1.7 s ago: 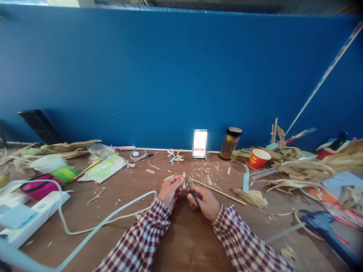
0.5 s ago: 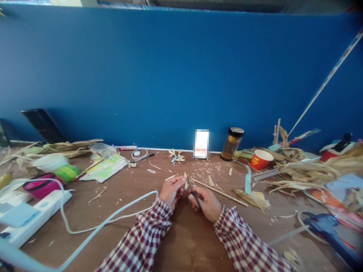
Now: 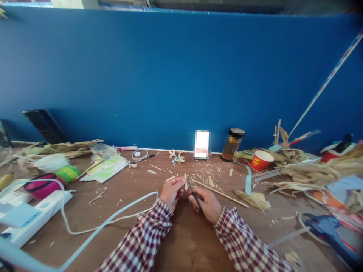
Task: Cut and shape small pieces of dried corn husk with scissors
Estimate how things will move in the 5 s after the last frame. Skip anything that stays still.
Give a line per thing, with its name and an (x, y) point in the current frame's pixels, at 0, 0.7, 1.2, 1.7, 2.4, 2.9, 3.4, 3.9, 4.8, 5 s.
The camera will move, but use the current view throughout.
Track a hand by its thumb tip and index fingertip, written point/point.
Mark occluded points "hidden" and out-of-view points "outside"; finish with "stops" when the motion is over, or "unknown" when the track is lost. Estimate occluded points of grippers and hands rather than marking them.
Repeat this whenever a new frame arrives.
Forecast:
left hand: (188, 178)/(186, 179) (181, 175)/(182, 176) (183, 176)/(182, 174) (182, 175)/(181, 175) (182, 176)/(180, 173) (183, 177)/(181, 175) stops

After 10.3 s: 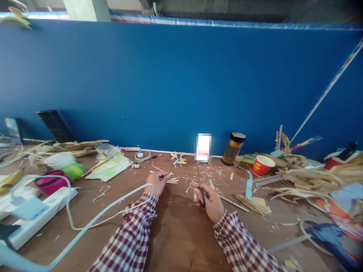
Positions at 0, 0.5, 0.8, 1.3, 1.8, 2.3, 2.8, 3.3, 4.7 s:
black-handled scissors: (201, 190) (203, 189) (208, 186) (211, 183) (207, 183) (202, 188) (192, 193) (186, 189) (206, 189)
left hand: (169, 175)/(170, 175) (169, 179)/(173, 177) (174, 183)/(173, 178) (178, 182)/(179, 182) (193, 195)/(191, 197) (176, 177)/(177, 171) (195, 186)/(196, 190) (185, 180)/(187, 186) (169, 175)/(168, 171)
right hand: (196, 189)/(194, 187) (198, 187)/(196, 186) (203, 184)/(202, 182) (206, 181)/(205, 179) (204, 188)/(209, 191) (201, 193)/(205, 189) (192, 201)/(195, 198) (202, 189)/(202, 183) (211, 196)/(211, 191)

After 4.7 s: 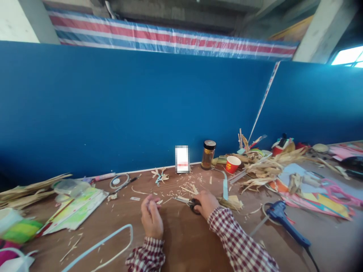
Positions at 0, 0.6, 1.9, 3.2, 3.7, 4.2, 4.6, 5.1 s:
wide dried corn husk: (231, 203) (231, 203) (231, 203) (232, 182) (221, 183) (200, 204) (192, 212) (176, 200)
left hand: (151, 201)/(151, 195) (144, 202)/(141, 195) (150, 199)/(148, 193) (156, 199)/(151, 192) (165, 202)/(161, 193) (190, 219)/(188, 205) (190, 220)/(189, 209) (180, 207)/(177, 203)
right hand: (195, 208)/(194, 202) (190, 203)/(191, 200) (223, 184)/(219, 179) (232, 182)/(229, 178) (225, 178)/(223, 180) (206, 196)/(205, 193) (192, 203)/(191, 203) (204, 210)/(202, 194)

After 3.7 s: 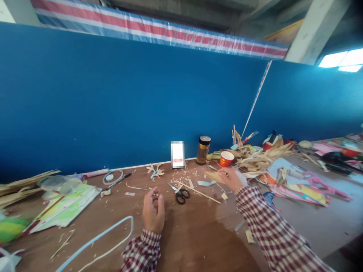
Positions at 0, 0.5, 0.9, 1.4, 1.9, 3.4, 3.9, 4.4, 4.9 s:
wide dried corn husk: (216, 177) (195, 197) (187, 204) (172, 194) (168, 195) (167, 194) (169, 193) (172, 196) (169, 197)
left hand: (161, 196)/(157, 187) (185, 211)/(183, 198) (185, 211)/(185, 202) (175, 200)/(173, 196) (170, 197)/(170, 194) (169, 196)/(168, 194) (173, 199)/(172, 194) (167, 195)/(170, 196) (162, 199)/(164, 200)
right hand: (219, 172)/(217, 174) (201, 189)/(200, 186) (187, 196)/(187, 196) (199, 202)/(197, 187) (190, 196)/(192, 206) (211, 166)/(210, 161) (170, 197)/(174, 186) (177, 189)/(175, 191) (172, 198)/(174, 188)

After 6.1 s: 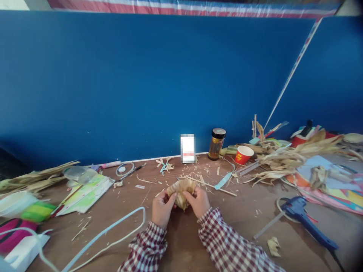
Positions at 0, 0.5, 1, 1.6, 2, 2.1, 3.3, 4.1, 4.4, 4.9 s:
wide dried corn husk: (181, 192) (183, 195) (182, 195) (181, 195) (180, 201) (172, 209) (183, 244) (184, 226) (172, 199) (178, 202)
left hand: (177, 193)/(176, 192) (173, 194)/(175, 194) (175, 197)/(177, 192) (171, 191)/(176, 195) (172, 195)/(175, 196) (162, 200)/(165, 199) (183, 230)/(189, 232) (183, 216)/(188, 217) (169, 195)/(170, 193) (177, 199)/(179, 196)
right hand: (183, 191)/(183, 189) (188, 187)/(187, 187) (191, 189)/(190, 191) (189, 187)/(190, 197) (188, 193)/(188, 202) (183, 204)/(182, 211) (165, 189)/(163, 189) (170, 187)/(168, 188) (186, 177)/(188, 177) (181, 196)/(182, 195)

